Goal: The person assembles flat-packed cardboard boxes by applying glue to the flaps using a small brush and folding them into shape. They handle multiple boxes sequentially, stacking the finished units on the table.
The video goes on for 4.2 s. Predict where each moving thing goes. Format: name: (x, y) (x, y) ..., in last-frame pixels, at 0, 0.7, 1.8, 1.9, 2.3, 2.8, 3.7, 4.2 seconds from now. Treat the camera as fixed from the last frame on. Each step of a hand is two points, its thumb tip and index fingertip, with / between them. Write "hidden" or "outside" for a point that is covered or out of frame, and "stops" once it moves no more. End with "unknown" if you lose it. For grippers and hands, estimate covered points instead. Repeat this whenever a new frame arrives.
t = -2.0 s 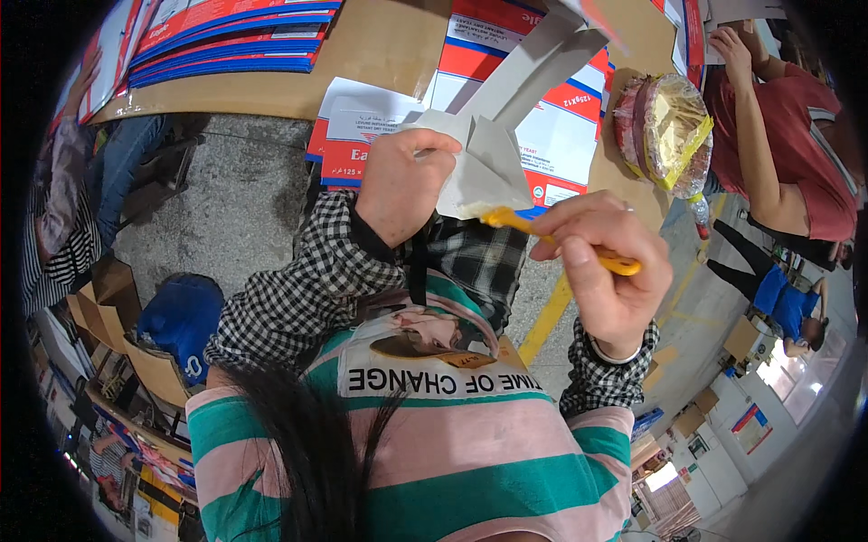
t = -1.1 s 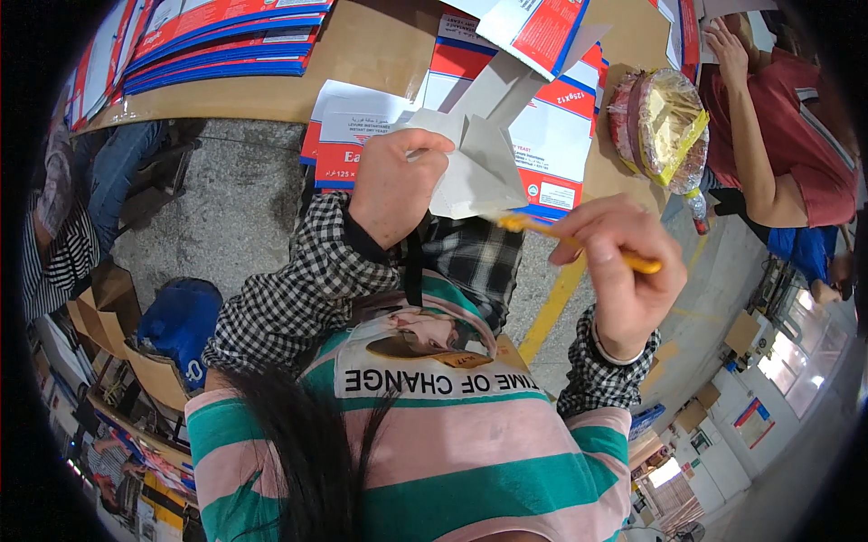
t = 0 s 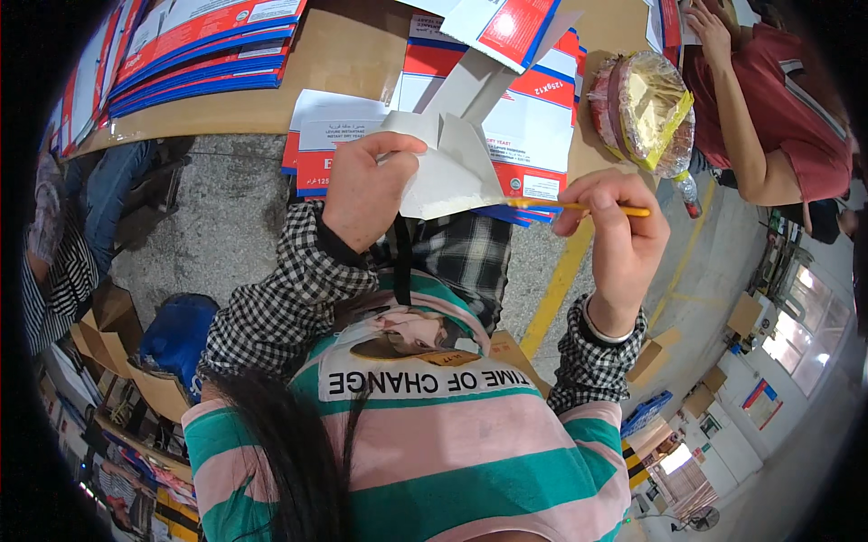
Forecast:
yellow-handled glue brush: (570, 206) (558, 213) outside outside outside (644, 42) (528, 58) (545, 69)
red, white and blue flat carton: (472, 85) (474, 83) (443, 22) (441, 18) (486, 52) (432, 43) (431, 44) (449, 57)
left hand: (409, 163)/(425, 156) (410, 162)/(425, 155) (402, 133)/(414, 143) (406, 123)/(416, 148) (364, 110)/(371, 169) (334, 135)/(256, 89) (390, 164)/(363, 90) (387, 164)/(371, 109)
right hand: (596, 193)/(584, 195) (580, 203)/(571, 204) (463, 76)/(481, 28) (468, 70)/(477, 23) (544, 4)/outside (572, 63)/(601, 29) (469, 109)/(493, 53) (476, 121)/(507, 64)

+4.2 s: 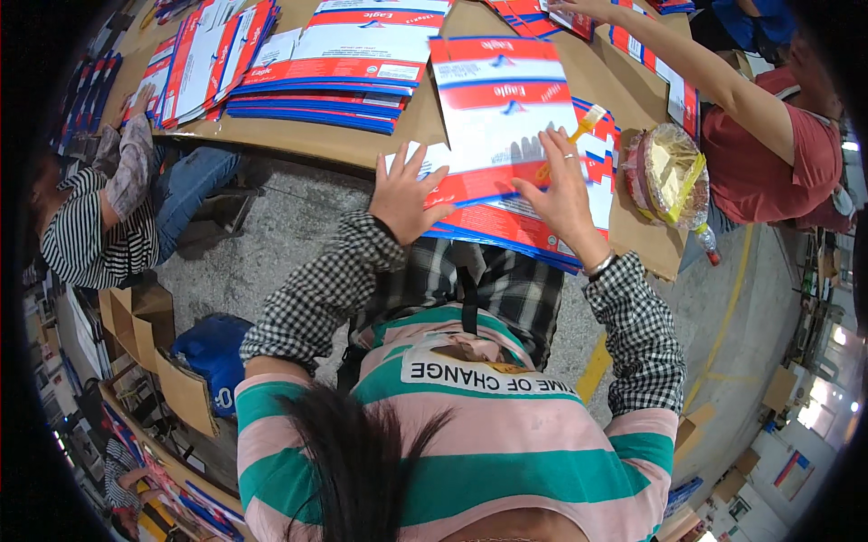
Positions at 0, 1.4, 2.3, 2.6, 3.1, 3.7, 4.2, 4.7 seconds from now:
yellow-handled glue brush: (572, 138) (720, 174) (728, 219) (727, 248) (734, 244) (743, 238) (693, 165) (682, 155)
red, white and blue flat carton: (502, 131) (369, 44) (374, 37) stops
red, white and blue flat carton: (515, 217) (515, 217) (515, 217) (515, 217) (515, 217) (557, 163) (564, 156) (568, 158)
left hand: (449, 211)/(440, 165) (242, 63)/(242, 70) (351, 264)/(346, 267) (349, 297)/(347, 301) (350, 313)/(344, 313) (426, 181)/(413, 146) (440, 193)/(441, 151) (443, 188)/(440, 158)
right hand: (521, 181)/(545, 135) (719, 169)/(710, 150) (711, 224)/(704, 208) (719, 259)/(716, 235) (725, 301)/(728, 275) (754, 248)/(752, 219) (705, 161)/(698, 160) (693, 149)/(688, 151)

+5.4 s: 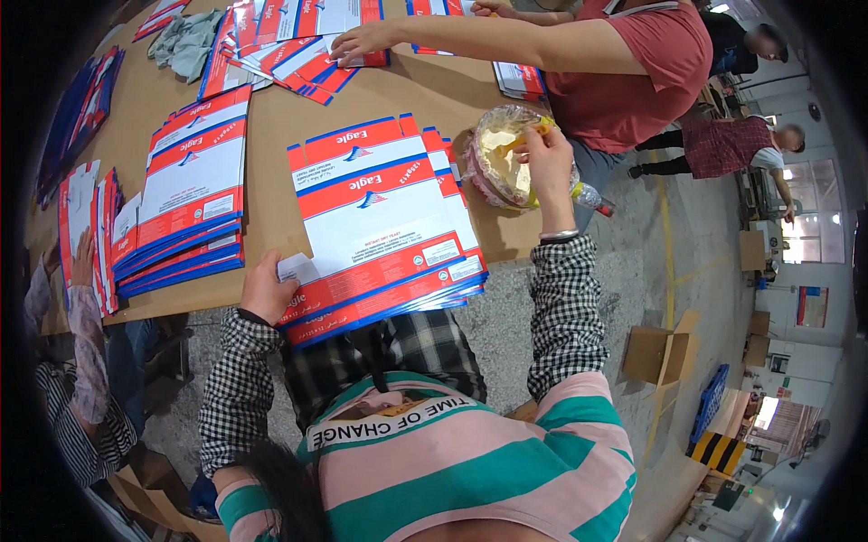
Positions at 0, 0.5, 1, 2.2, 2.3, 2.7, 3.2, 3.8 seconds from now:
yellow-handled glue brush: (522, 140) (524, 139) (528, 145) (509, 178) (478, 186) (401, 204) (398, 198) (388, 205)
red, white and blue flat carton: (376, 224) (376, 220) (374, 222) (376, 215) (380, 207) (406, 189) (402, 167) (397, 165)
left hand: (292, 284)/(285, 264) (292, 282)/(281, 265) (292, 282)/(282, 264) (296, 257)/(290, 267) (297, 243)/(295, 263) (309, 243)/(309, 245) (303, 248)/(306, 239) (298, 248)/(300, 237)
right hand: (526, 128)/(522, 131) (527, 131)/(522, 135) (541, 132)/(535, 134) (549, 162)/(533, 161) (517, 168)/(500, 168) (439, 175)/(422, 181) (430, 169)/(416, 176) (417, 178)/(402, 185)

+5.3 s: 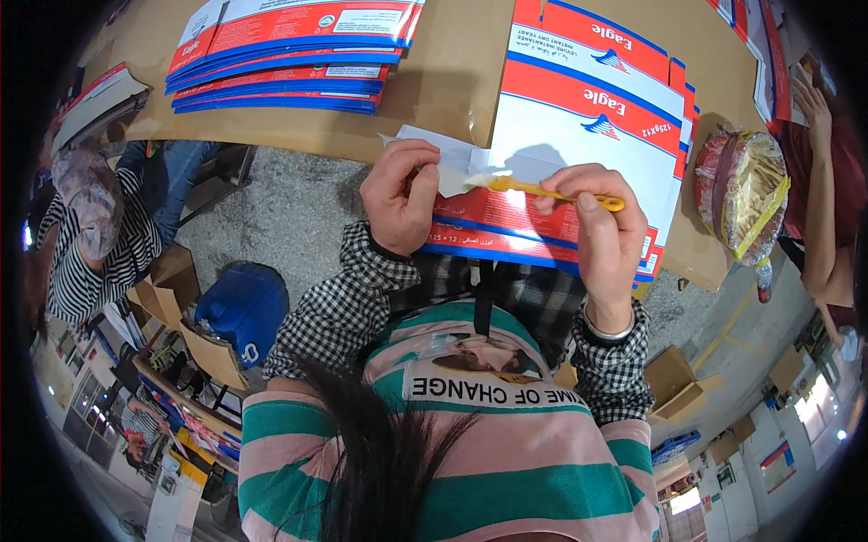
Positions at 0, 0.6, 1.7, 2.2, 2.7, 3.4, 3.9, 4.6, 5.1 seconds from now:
yellow-handled glue brush: (545, 191) (532, 193) (550, 189) (532, 181) (569, 177) (692, 241) (719, 270) (787, 346) (786, 331)
red, white and blue flat carton: (576, 149) (575, 148) (571, 146) (572, 146) (571, 143) (556, 131) (549, 133) outside outside
left hand: (429, 167)/(433, 160) (429, 165)/(431, 159) (421, 168)/(425, 160) (419, 169)/(425, 159) (428, 156)/(425, 136) (409, 154)/(376, 137) (411, 145)/(351, 126) (190, 32)/(176, 51) outside/(145, 10)
right hand: (577, 198)/(563, 193) (565, 202)/(551, 195) (583, 187)/(568, 183) (578, 172)/(559, 171) (627, 175)/(605, 170) (744, 287)/(730, 263) (763, 321)/(752, 301) (781, 412)/(791, 384) (787, 398)/(795, 371)

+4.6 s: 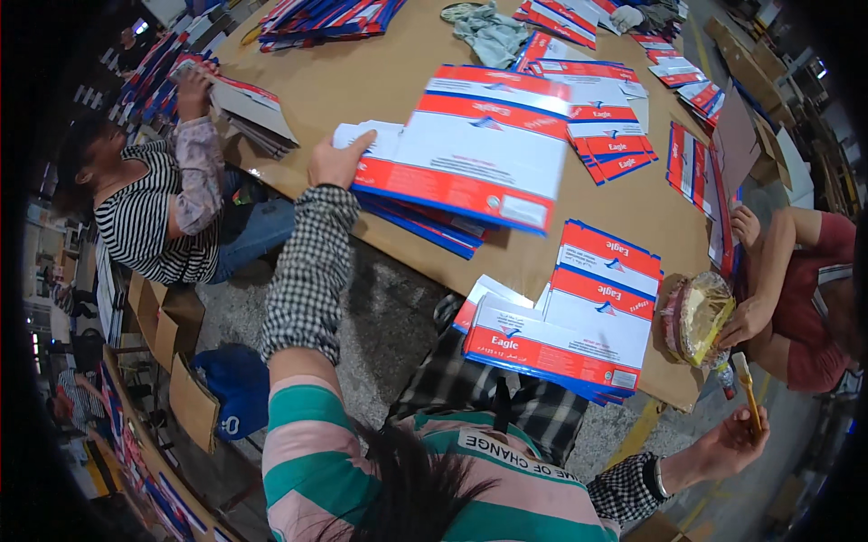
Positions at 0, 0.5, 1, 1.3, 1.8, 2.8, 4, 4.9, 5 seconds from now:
yellow-handled glue brush: (749, 393) (741, 380) (694, 361) (668, 359) (617, 343) (577, 349) (712, 305) (600, 346) (587, 349)
red, white and blue flat carton: (477, 149) (460, 171) stops
red, white and blue flat carton: (590, 321) (590, 321) (593, 325) (595, 327) (599, 322) (602, 326) (610, 327) (601, 327) (601, 328)
left hand: (372, 140)/(345, 143) (378, 102)/(349, 92) (496, 358)/(504, 306) (513, 362)/(515, 312) (535, 322)/(515, 320) (509, 331)/(511, 322) stops
right hand: (764, 437)/(764, 414) (763, 421)/(760, 399) (736, 393)/(723, 376) (714, 381)/(699, 368) (651, 342)/(641, 339) (606, 346)/(594, 345) (720, 292)/(715, 295) (632, 342)/(618, 341) (615, 346)/(603, 343)

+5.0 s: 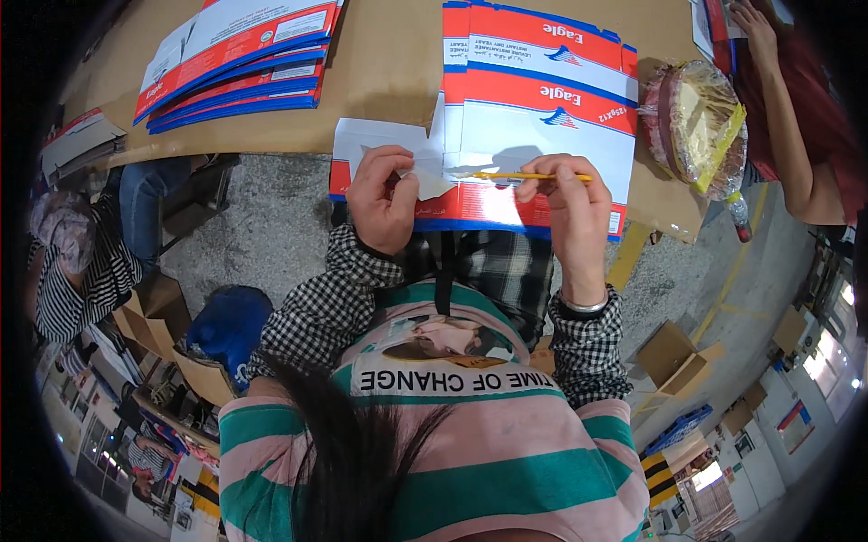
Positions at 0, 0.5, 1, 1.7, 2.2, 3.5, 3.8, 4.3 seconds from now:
yellow-handled glue brush: (522, 176) (509, 189) (509, 192) (508, 186) (512, 176) (640, 204) (690, 234) (741, 254)
red, white and blue flat carton: (538, 142) (538, 142) (538, 142) (538, 142) (541, 144) (534, 153) (520, 150) (383, 95)
left hand: (408, 177)/(409, 163) (410, 177)/(410, 163) (412, 176)/(411, 163) (409, 177)/(410, 164) (404, 180)/(409, 166) (439, 138)/(407, 134) (350, 160)/(319, 160) (184, 179)/(191, 158)
right hand: (565, 167)/(545, 165) (547, 182)/(530, 183) (542, 186)/(526, 185) (546, 180)/(530, 179) (551, 168)/(532, 170) (713, 234)/(685, 219) (743, 277)/(724, 257) (782, 312)/(768, 287)

